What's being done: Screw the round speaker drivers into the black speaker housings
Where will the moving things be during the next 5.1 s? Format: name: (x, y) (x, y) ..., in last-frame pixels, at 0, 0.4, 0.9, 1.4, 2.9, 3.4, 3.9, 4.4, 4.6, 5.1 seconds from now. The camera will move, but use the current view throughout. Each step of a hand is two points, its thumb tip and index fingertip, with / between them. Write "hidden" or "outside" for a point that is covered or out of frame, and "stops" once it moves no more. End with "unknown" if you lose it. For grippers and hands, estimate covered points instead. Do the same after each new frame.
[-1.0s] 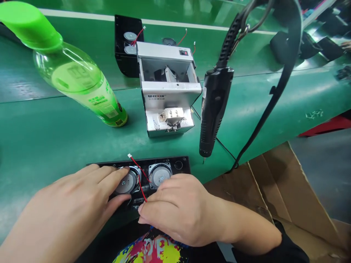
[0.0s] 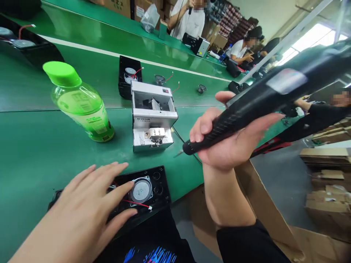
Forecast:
black electric screwdriver: (255, 104) (196, 85) (222, 123) (204, 142) (181, 157) (206, 138) (231, 119) (194, 95) (217, 155) (190, 203)
left hand: (126, 201)/(131, 185) (135, 196)/(141, 186) (129, 195)/(142, 184) unknown

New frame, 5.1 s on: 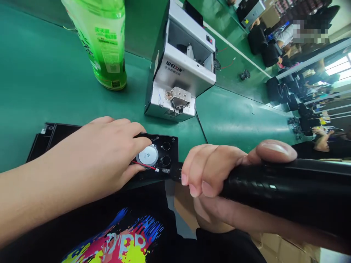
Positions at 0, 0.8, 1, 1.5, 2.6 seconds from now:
left hand: (138, 161)/(144, 153) (139, 166)/(144, 156) (136, 166)/(142, 158) (135, 163)/(145, 155) (121, 193)/(141, 178)

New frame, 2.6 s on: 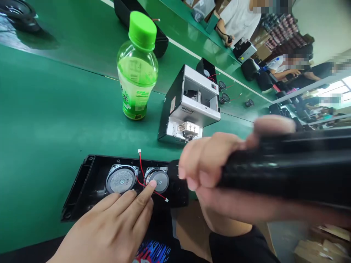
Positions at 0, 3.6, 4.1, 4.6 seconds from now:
black electric screwdriver: hidden (271, 140) (329, 121) hidden

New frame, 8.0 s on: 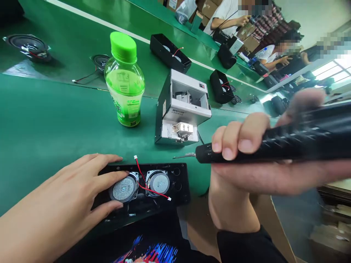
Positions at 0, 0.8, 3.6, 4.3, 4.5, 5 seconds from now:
black electric screwdriver: (285, 139) (178, 132) (314, 112) (322, 82) (337, 146) hidden

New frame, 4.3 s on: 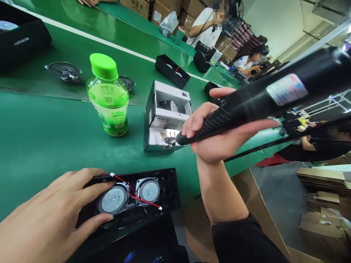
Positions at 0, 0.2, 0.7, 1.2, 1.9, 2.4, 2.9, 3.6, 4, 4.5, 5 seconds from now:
black electric screwdriver: (258, 99) (270, 147) hidden hidden hidden hidden (262, 95) (194, 126) (138, 151) (117, 163) (132, 158)
black speaker housing: (126, 201) (126, 201) (126, 201) (126, 201) (126, 201) (126, 201) (143, 193) (145, 190) (139, 191) stops

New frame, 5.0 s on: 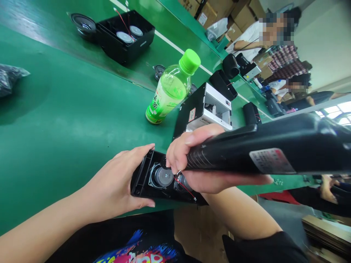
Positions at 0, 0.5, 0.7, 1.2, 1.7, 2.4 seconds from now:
black electric screwdriver: (252, 150) hidden outside (342, 121) hidden (234, 233)
left hand: (153, 200)/(153, 147) (143, 193)/(148, 145) (142, 189)/(144, 144) (144, 189)/(146, 143) (149, 197)/(152, 144) (155, 202)/(156, 144)

